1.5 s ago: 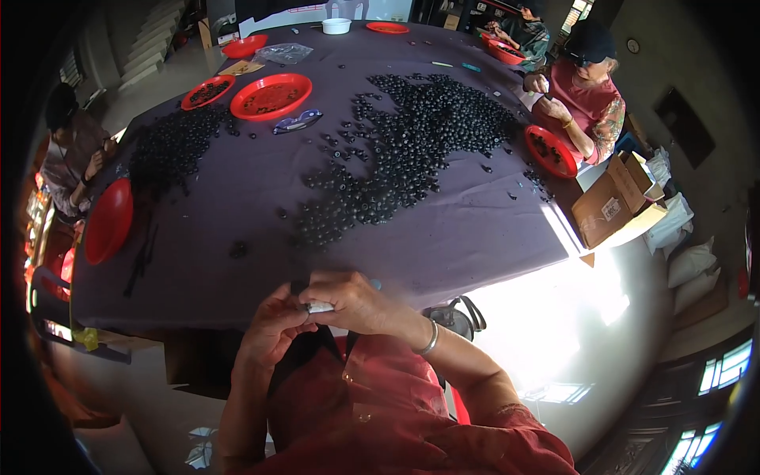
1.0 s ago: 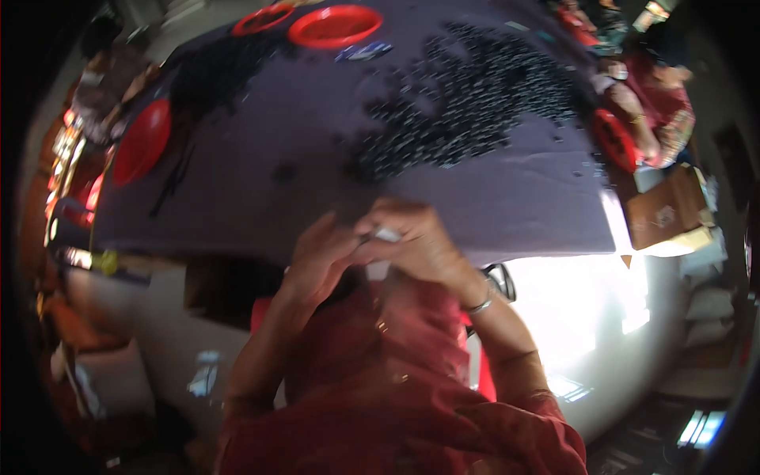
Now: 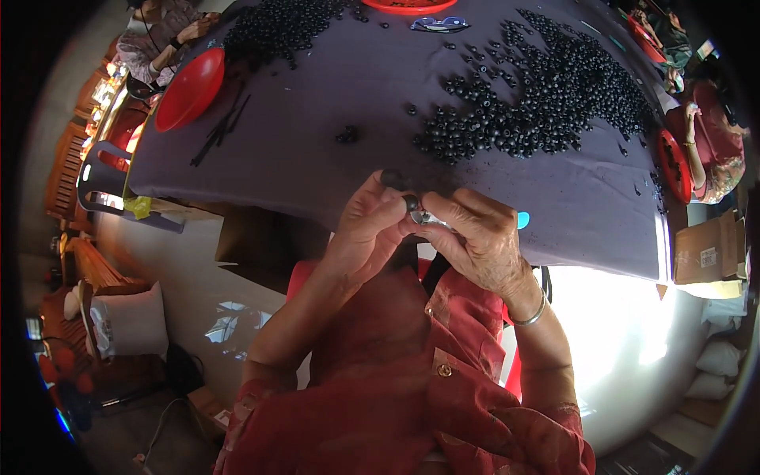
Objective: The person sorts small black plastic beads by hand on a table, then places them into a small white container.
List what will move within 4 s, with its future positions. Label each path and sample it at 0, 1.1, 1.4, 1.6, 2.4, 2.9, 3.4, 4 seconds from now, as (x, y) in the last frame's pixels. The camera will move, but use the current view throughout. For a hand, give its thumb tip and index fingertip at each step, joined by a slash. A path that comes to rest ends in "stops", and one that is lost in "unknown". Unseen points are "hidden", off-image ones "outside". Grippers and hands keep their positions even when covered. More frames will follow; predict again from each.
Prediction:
craft knife with white wrap and blue handle: (442, 220) (453, 212) (466, 190) (459, 162) (467, 176) (470, 215) (479, 204) (444, 210)
small black bead: (411, 203) (417, 201) (419, 201) (364, 139) hidden hidden hidden hidden
small black bead: hidden hidden hidden hidden (427, 177) (434, 209) (428, 208) (419, 195)
left hand: (402, 197)/(405, 178) (421, 211)/(425, 193) (403, 185)/(405, 176) (365, 131)/(359, 132) (405, 165)/(412, 157) (422, 202)/(430, 189) (418, 199)/(427, 188) (403, 186)/(410, 175)
right hand: (428, 227)/(430, 198) (425, 217)/(424, 215) (449, 194)/(456, 194) (448, 168)/(456, 165) (427, 182)/(422, 164) (426, 224)/(428, 197) (440, 203)/(435, 193) (428, 218)/(433, 186)

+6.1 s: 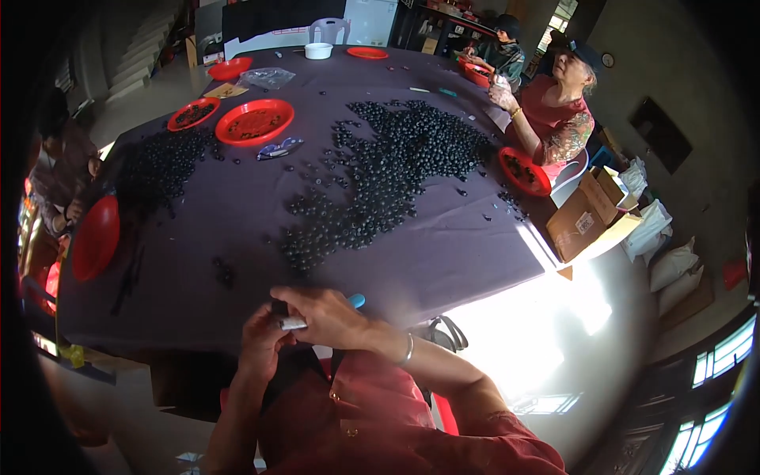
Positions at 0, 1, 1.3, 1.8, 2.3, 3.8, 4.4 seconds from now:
craft knife with white wrap and blue handle: (298, 322) (313, 340) (312, 331) (317, 325) (308, 330) (315, 330) (326, 298)
left hand: (289, 320)/(288, 309) (297, 338)/(295, 319) (296, 336)/(294, 314) (296, 336)/(295, 317) (292, 338)/(285, 315) (284, 334)/(273, 303) (291, 333)/(280, 298)
right hand: (289, 331)/(276, 296) (303, 347)/(306, 338) (299, 341)/(300, 333) (299, 341)/(301, 336) (292, 338)/(293, 337) (305, 344)/(299, 328) (317, 310)/(309, 300)

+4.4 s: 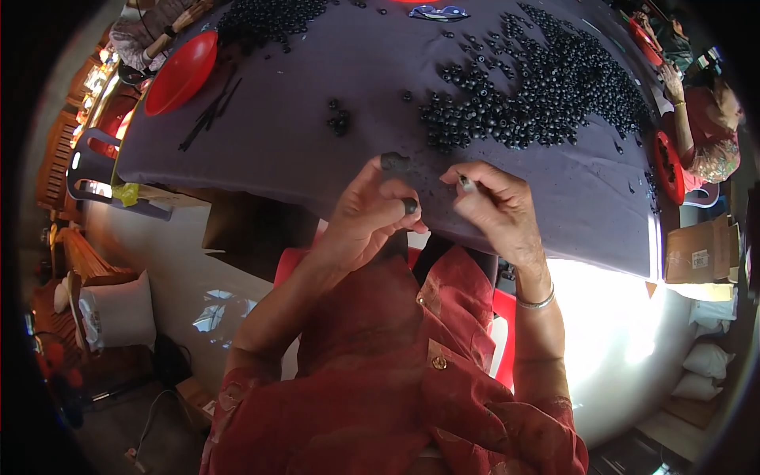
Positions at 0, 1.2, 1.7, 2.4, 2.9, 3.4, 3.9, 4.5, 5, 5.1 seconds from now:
craft knife with white wrap and blue handle: (468, 186) (473, 157) (471, 205) (476, 191) (446, 214) (429, 236) (436, 209) (458, 155) (428, 193) (438, 202)
small black bead: hidden (438, 160) (429, 209) (411, 199) (414, 204) hidden hidden hidden hidden hidden
left hand: (408, 212)/(411, 165) (377, 152)/(370, 143) (420, 205)/(422, 181) (406, 197)/(404, 182) (407, 198)/(410, 180) (395, 182)/(396, 183) (409, 190)/(408, 186) (343, 136)/(336, 128) (392, 173)/(404, 174) (395, 179)/(408, 181)
right hand: (451, 196)/(447, 181) (441, 170)/(446, 157) (422, 222)/(426, 197) (437, 191)/(440, 180) (408, 219)/(406, 193) (421, 216)/(412, 189) (415, 205)/(418, 180) (437, 145)/(436, 144) (414, 192)/(416, 180) (417, 204)/(418, 191)

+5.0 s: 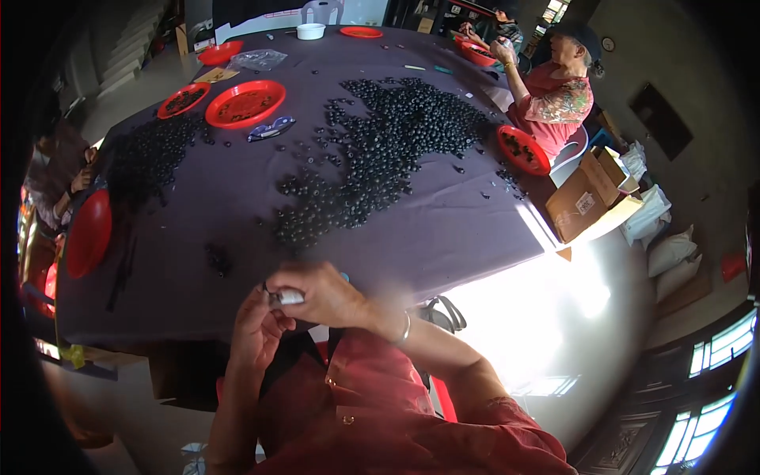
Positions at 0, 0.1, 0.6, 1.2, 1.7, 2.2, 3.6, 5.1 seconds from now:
craft knife with white wrap and blue handle: (292, 297) (302, 301) (303, 312) (304, 316) (310, 309) (316, 293) (306, 285) (323, 237)
small black bead: hidden (280, 304) (285, 313) (286, 316) (290, 317) (293, 317) (293, 308) hidden
left hand: (264, 291)/(275, 288) (268, 295)/(279, 292) (279, 307)/(281, 300) (283, 310)/(281, 303) (285, 315)/(285, 294) (286, 317)/(284, 300) (285, 312)/(279, 290) (198, 253)/(199, 254)
right hand: (282, 300)/(279, 291) (287, 309)/(283, 299) (291, 321)/(286, 307) (293, 325)/(288, 310) (294, 323)/(292, 310) (294, 310)/(290, 307) (301, 283)/(295, 272) (318, 237)/(322, 233)

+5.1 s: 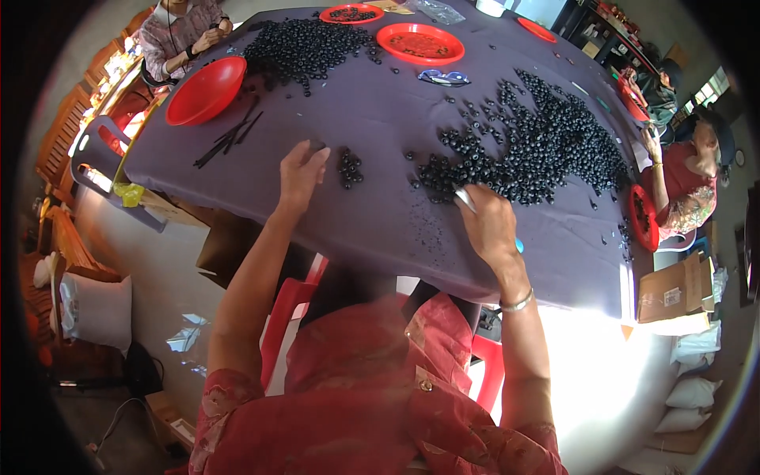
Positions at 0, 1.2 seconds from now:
craft knife with white wrap and blue handle: (467, 201) (448, 232)
left hand: (328, 153)/(327, 155) (422, 226)/(421, 215)
right hand: (462, 198)/(467, 196) (426, 239)/(430, 224)

